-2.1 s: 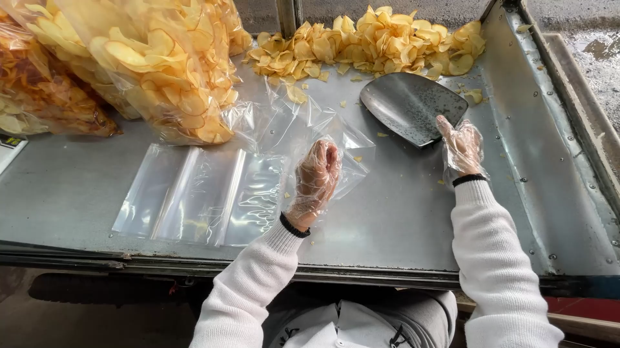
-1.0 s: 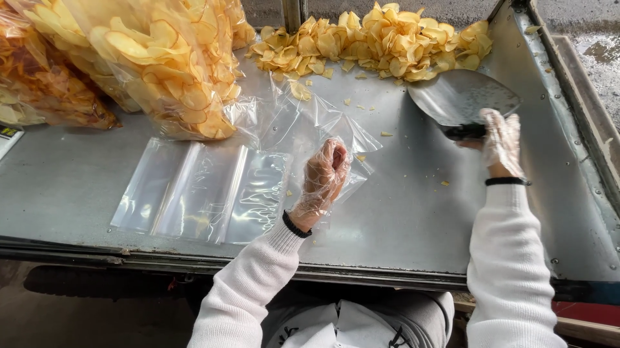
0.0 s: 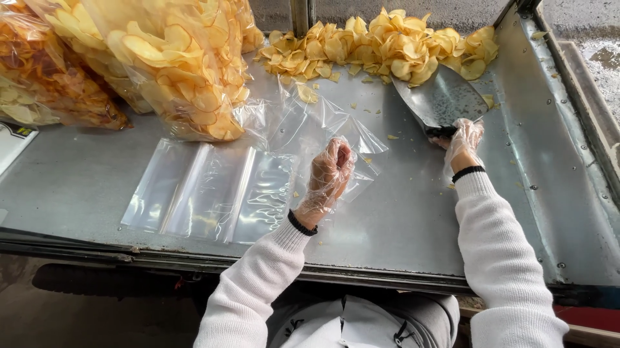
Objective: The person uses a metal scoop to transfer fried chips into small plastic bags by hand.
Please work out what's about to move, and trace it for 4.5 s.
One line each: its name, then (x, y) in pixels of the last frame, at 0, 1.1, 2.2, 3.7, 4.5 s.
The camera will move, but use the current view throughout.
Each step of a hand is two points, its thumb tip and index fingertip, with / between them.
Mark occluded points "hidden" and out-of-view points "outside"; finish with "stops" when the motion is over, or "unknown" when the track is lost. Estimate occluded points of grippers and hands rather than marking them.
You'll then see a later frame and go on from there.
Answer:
metal scoop: (439, 98) (456, 129) (446, 145) (432, 102) (427, 100)
small clear plastic bag: (325, 133) (321, 117) (330, 126) (328, 119) (323, 120)
scoopful of potato chips: (414, 71) (419, 121) hidden hidden hidden
left hand: (350, 155)/(349, 157) (348, 117)/(346, 117) (360, 131)/(357, 125) (364, 131)/(360, 136) (361, 135)/(359, 140)
right hand: (438, 144)/(460, 123) (517, 158)/(512, 143) (506, 157)/(499, 166) (438, 119)/(443, 121) (414, 141)/(432, 131)

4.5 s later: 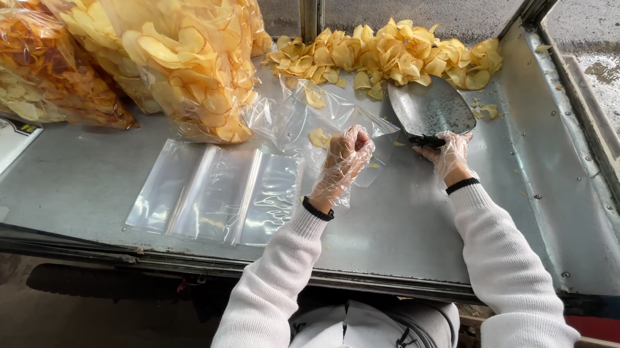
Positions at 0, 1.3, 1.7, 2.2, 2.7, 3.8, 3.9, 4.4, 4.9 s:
metal scoop: (431, 109) (450, 112) (467, 134) (453, 147) (453, 153) (446, 131) (435, 123) (387, 99) (394, 95)
small clear plastic bag: (331, 128) (330, 127) (333, 129) (332, 128) (332, 128) (333, 128) (330, 127) (318, 119) (315, 116)
scoopful of potato chips: hidden (417, 92) (436, 126) (405, 146) (384, 143) (378, 155) (378, 155) (378, 155) hidden
left hand: (369, 143)/(366, 148) (368, 138)/(364, 144) (361, 132)/(358, 133) (365, 140)/(362, 131) (360, 139)/(360, 129) (358, 138)/(355, 128) (358, 137)/(354, 129) (352, 133)/(350, 126) (350, 133)/(347, 126)
right hand: (418, 150)/(435, 139) (476, 139)/(477, 137) (510, 164)/(514, 151) (511, 171)/(506, 157) (515, 171)/(505, 164) (483, 138)/(502, 143) (461, 128)/(471, 134) (374, 137)/(395, 118) (396, 120)/(413, 113)

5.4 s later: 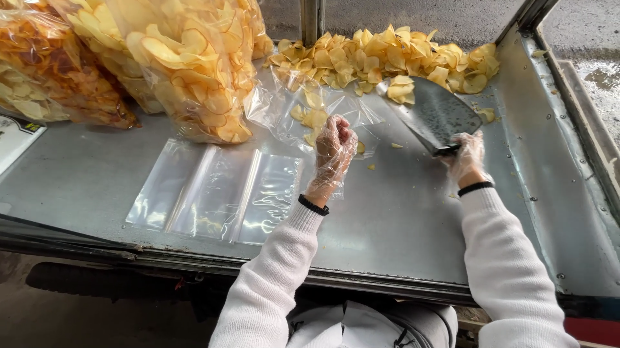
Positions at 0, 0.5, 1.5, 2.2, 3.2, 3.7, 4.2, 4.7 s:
metal scoop: (433, 113) (454, 136) (453, 142) (453, 143) (447, 146) (451, 143) (450, 143) (457, 140)
scoopful of potato chips: (400, 90) (409, 120) (398, 129) (394, 134) (382, 139) (378, 136) (374, 145) (370, 147)
right hand: (452, 135)/(461, 134) (498, 163)/(506, 145) (514, 170)/(511, 147) (509, 172)/(508, 147) (499, 168)/(504, 150) (505, 154)/(503, 158) (506, 164)/(502, 156) (531, 146)/(504, 159)

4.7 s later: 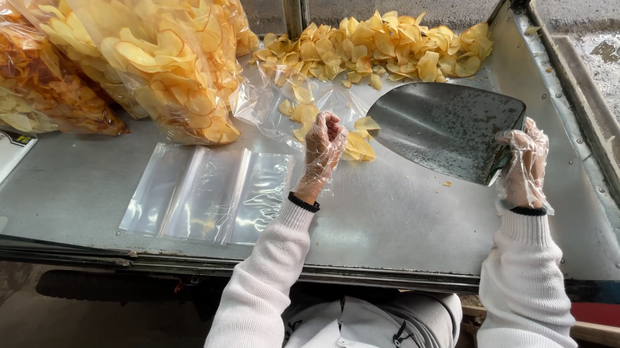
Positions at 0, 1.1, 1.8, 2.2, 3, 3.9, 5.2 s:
metal scoop: (448, 129) (442, 153) (468, 137) (432, 134) (432, 113) (390, 82) (453, 145)
small clear plastic bag: (314, 116) (316, 120) (313, 117) (311, 115) (317, 115) (299, 106) (315, 115)
scoopful of potato chips: hidden hidden hidden hidden hidden (369, 55) (404, 130)
left hand: (343, 130)/(339, 122) (342, 135)/(341, 127) (339, 134)/(341, 131) (342, 136)/(341, 129) (346, 130)/(343, 126) (337, 127)/(335, 123) (365, 134)/(358, 112)
right hand: (523, 131)/(498, 146) (500, 156)/(487, 151) (526, 126)/(539, 121) (499, 136)/(485, 133) (447, 120)/(467, 127) (385, 124)/(397, 113) (507, 157)/(494, 162)

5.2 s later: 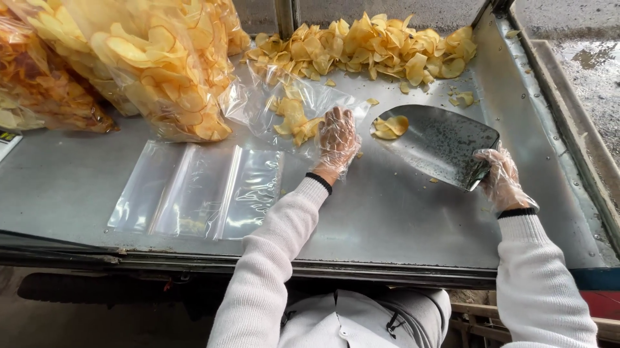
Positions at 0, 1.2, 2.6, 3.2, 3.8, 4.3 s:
metal scoop: (439, 142) (463, 103) (417, 88) (396, 83) (433, 105) (437, 118)
scoopful of potato chips: (390, 127) (328, 133) stops
scoopful of potato chips: hidden hidden (407, 63) (378, 64) (394, 87) (392, 105)
left hand: (353, 132)/(346, 110) (314, 110)/(315, 102) (322, 124)/(322, 122) (319, 121)/(319, 120) (317, 106)/(313, 103) (319, 114)/(317, 109)
right hand: (490, 154)/(478, 159) (515, 121)/(500, 122) (407, 134)/(429, 116) (397, 130)/(413, 108) (471, 123)/(476, 116) (488, 132)/(478, 127)

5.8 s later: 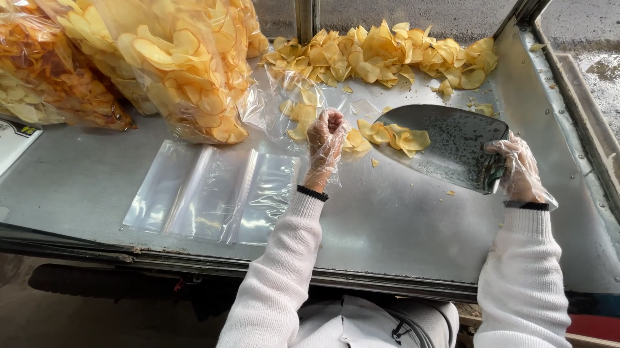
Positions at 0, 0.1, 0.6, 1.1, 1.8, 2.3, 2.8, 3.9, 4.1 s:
metal scoop: (444, 144) (444, 144) (443, 143) (441, 143) (443, 141) (451, 146) (418, 148) (457, 129) (440, 112)
scoopful of potato chips: (395, 137) (394, 139) (394, 137) (386, 133) (366, 132) (358, 144) hidden hidden hidden
left hand: (345, 123)/(342, 118) (344, 124)/(341, 117) (344, 124)/(341, 118) (343, 124)/(341, 119) (343, 125)/(342, 119) (342, 122)/(340, 117) (351, 127)/(352, 126) (350, 124)/(346, 120) (350, 124)/(346, 120)
right hand: (512, 153)/(496, 145) (509, 148)/(492, 149) (512, 151)/(497, 146) (494, 164)/(501, 143) (500, 140)/(491, 147) (521, 150)/(511, 136) (469, 144)/(449, 156) (498, 139)/(501, 128) (471, 116)/(493, 117)

